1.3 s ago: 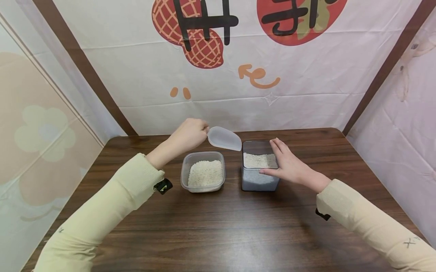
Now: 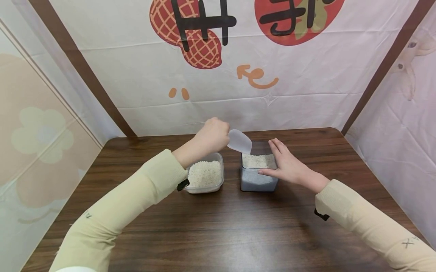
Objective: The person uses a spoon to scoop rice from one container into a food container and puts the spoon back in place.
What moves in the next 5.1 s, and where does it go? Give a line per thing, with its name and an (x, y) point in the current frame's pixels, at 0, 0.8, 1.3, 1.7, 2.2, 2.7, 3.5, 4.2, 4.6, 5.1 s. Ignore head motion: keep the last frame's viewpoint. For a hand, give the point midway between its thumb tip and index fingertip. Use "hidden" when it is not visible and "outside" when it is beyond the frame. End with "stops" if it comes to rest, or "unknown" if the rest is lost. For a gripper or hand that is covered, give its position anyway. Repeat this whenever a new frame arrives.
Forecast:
translucent plastic scoop: (238, 141) (244, 142) (250, 144) (255, 146) hidden hidden hidden hidden hidden hidden
left hand: (214, 136) (224, 136) (234, 138) (242, 140) (248, 144) (249, 146) (249, 153) (247, 154) stops

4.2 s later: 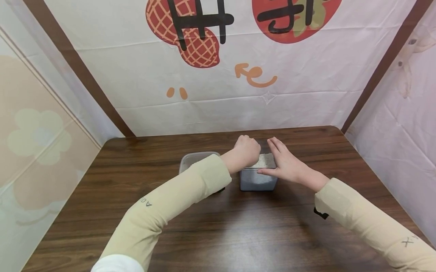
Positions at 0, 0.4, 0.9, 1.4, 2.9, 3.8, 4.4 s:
left hand: (246, 154) (245, 154) (245, 155) (244, 155) (244, 159) (246, 160) (249, 163)

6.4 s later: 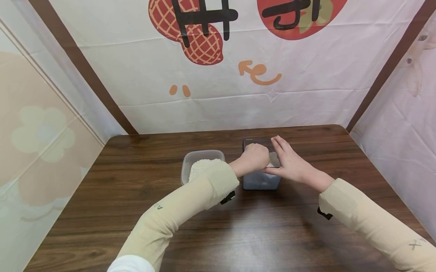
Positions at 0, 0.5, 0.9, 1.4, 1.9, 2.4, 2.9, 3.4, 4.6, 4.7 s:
translucent plastic scoop: hidden (269, 163) (268, 162) (268, 161) (266, 160) (263, 159) stops
left hand: (254, 162) (253, 160) (252, 157) (251, 155) (245, 156) (244, 153) (244, 151) (242, 150) (238, 154) (238, 153)

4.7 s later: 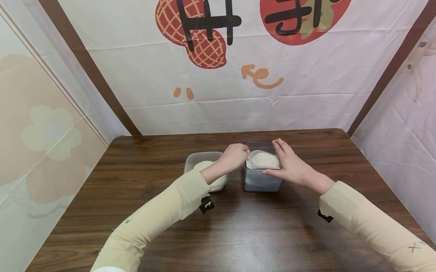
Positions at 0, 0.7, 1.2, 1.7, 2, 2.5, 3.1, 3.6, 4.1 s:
translucent plastic scoop: (263, 159) (261, 158) (260, 158) (257, 156) (254, 155) (247, 152) (233, 150) (217, 152) (205, 154)
left hand: (240, 155) (234, 154) (233, 153) (229, 152) (226, 152) (218, 151) (202, 152) (188, 154) (177, 157)

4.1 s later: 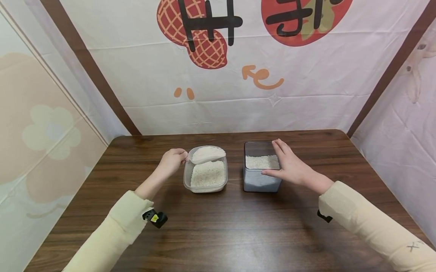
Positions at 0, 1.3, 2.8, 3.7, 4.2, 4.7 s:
translucent plastic scoop: (206, 154) (193, 160) (187, 161) (190, 153) (199, 147) (211, 140)
left hand: (178, 157) (166, 160) (161, 156) (164, 150) (172, 144) (185, 138)

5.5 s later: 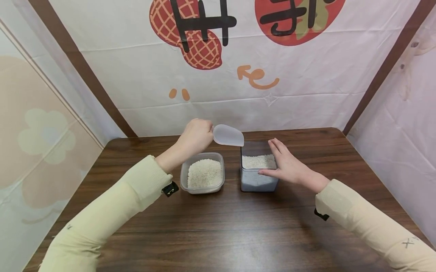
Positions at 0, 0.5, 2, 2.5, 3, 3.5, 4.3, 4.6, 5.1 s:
translucent plastic scoop: (228, 135) (236, 136) (249, 146) (253, 152) (254, 158) hidden hidden hidden hidden
left hand: (200, 132) (208, 134) (232, 139) (240, 141) (244, 147) (244, 152) (247, 159) stops

